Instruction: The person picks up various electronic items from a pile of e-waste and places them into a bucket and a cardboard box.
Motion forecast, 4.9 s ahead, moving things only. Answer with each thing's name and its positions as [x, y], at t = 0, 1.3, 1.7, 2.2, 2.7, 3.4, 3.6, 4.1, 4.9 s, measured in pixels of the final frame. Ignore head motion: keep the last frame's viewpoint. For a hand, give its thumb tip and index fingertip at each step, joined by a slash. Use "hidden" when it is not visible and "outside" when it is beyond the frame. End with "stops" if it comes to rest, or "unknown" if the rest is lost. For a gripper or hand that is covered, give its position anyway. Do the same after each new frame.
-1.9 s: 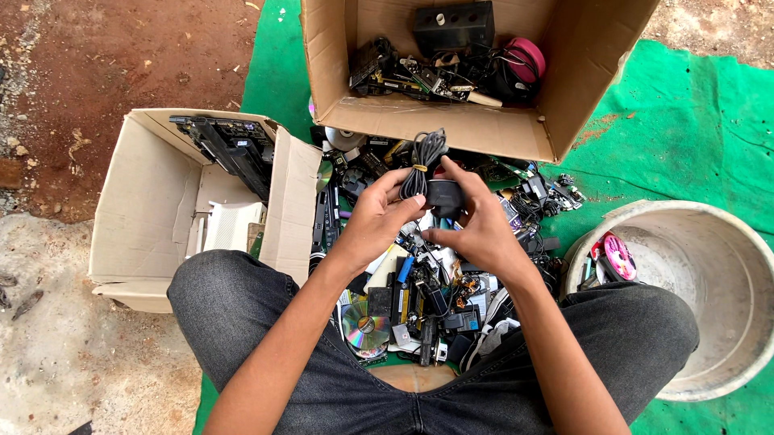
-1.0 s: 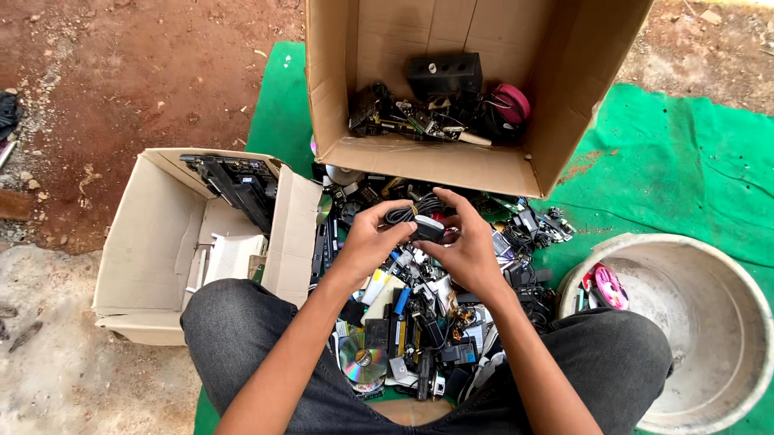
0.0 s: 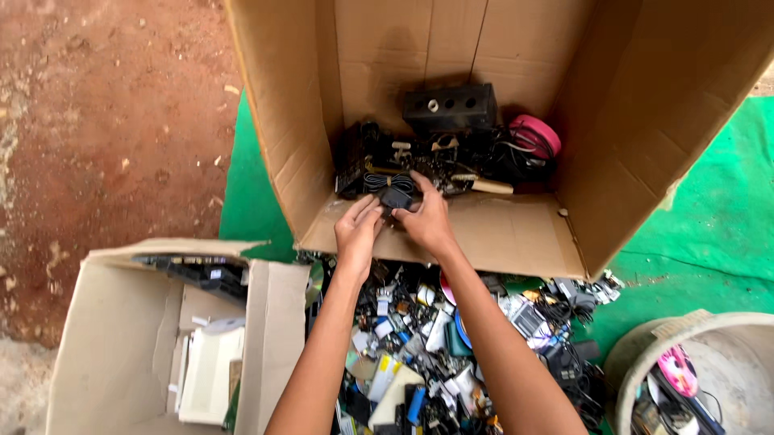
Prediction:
blue cylindrical battery: [415, 404] [415, 404] [415, 404] hidden hidden outside outside outside outside
left hand: [382, 209]/[372, 196] [407, 433]/[410, 405] outside/[384, 407] [405, 424]/[402, 402] [396, 413]/[394, 393] outside outside outside outside
right hand: [394, 213]/[412, 172] [464, 429]/[450, 408] [438, 415]/[428, 397] [410, 400]/[401, 381] [396, 391]/[397, 380] outside outside outside outside

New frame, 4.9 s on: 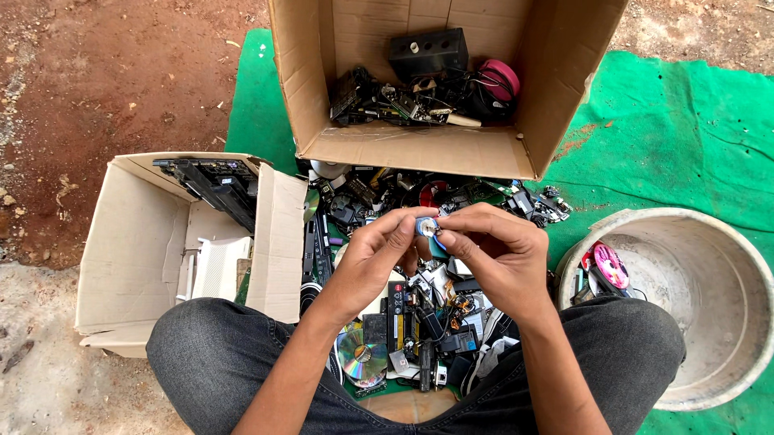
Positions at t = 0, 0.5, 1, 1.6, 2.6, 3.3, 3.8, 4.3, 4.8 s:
blue cylindrical battery: [426, 228] [420, 228] [398, 218] [393, 201] [396, 139] [392, 116] stops
left hand: [411, 219]/[436, 209] [424, 230]/[445, 235] [418, 237]/[407, 198] [398, 224]/[381, 166] [403, 188]/[397, 167] [402, 180]/[397, 167] [408, 239]/[409, 223] [431, 254]/[432, 240] [423, 210]/[420, 222]
right hand: [440, 231]/[440, 221] [436, 224]/[431, 221] [434, 228]/[428, 227] [400, 224]/[400, 201] [402, 143]/[407, 146] [409, 144]/[402, 140] [427, 211]/[418, 206] [483, 249]/[472, 242] [443, 252]/[438, 244]

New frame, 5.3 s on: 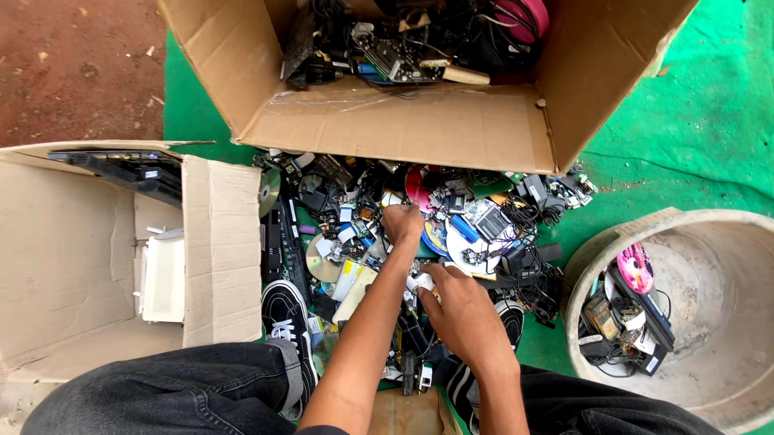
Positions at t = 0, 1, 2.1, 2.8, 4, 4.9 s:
red and blue motherboard driver CD: [421, 188] [402, 230] [362, 378] [303, 394] [352, 332] [487, 312]
left hand: [416, 203]/[420, 214] [389, 231]/[389, 243] [323, 319]/[326, 344] [265, 304]/[278, 333] [340, 389]/[286, 274] [461, 362]/[442, 246]
right hand: [422, 289]/[422, 270] [423, 290]/[422, 269] [355, 336]/[415, 254] [363, 381]/[351, 328] [430, 324]/[433, 277] [549, 364]/[552, 281]

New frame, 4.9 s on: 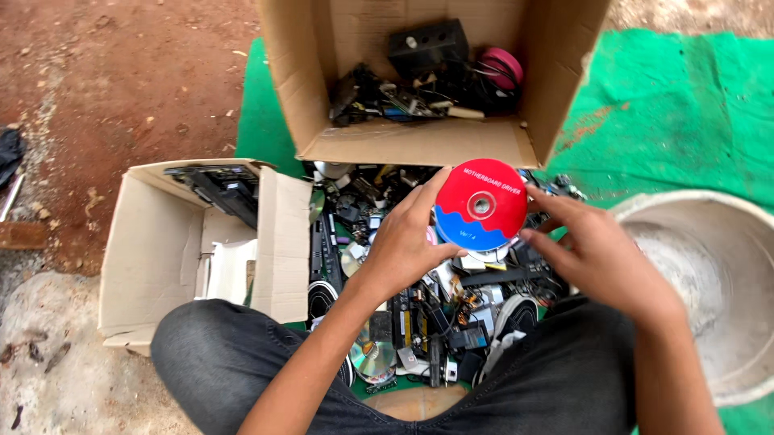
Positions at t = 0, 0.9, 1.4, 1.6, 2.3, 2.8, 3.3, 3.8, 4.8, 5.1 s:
red and blue motherboard driver CD: [480, 205] [622, 283] [613, 274] stops
pinkish-red CD with white rim: [412, 242] [412, 242] [412, 242] [412, 242] [412, 242] [405, 238] [395, 223] [414, 263] [405, 250] [410, 236]
left hand: [468, 253]/[448, 167] [615, 298]/[602, 266] [637, 262]/[630, 252] [547, 252]/[545, 242] [382, 269]/[383, 251] [354, 271]/[353, 249] [355, 280]/[349, 223] [414, 323]/[391, 201] [397, 313]/[383, 199] [413, 296]/[390, 188]
right hand: [525, 236]/[522, 187] [647, 306]/[653, 286] [682, 272]/[680, 254] [647, 242]/[636, 219] [416, 238]/[413, 226] [405, 259]/[399, 221] [384, 262]/[385, 190] [404, 325]/[393, 214] [407, 307]/[404, 197] [407, 295]/[403, 192]

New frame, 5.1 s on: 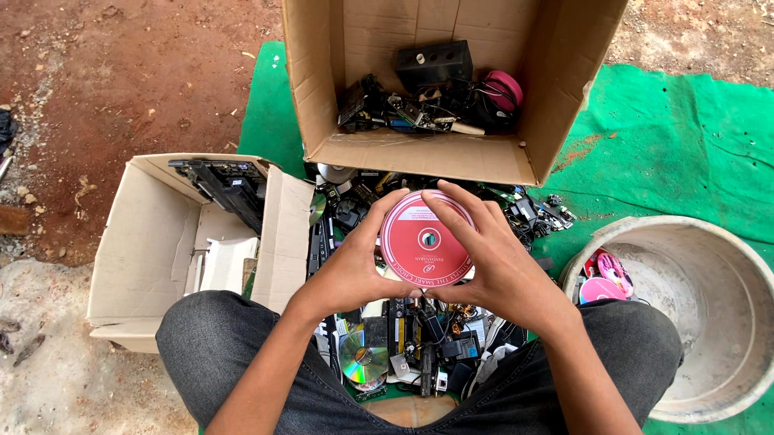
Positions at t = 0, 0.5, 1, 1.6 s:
pinkish-red CD with white rim: [428, 238] [603, 232] [630, 300] [629, 324]
left hand: [427, 296]/[409, 193] [578, 278]/[586, 184] [595, 314]/[618, 268] [605, 327]/[610, 310]
right hand: [420, 295]/[425, 196] [588, 282]/[631, 190] [623, 326]/[660, 276] [614, 342]/[647, 307]

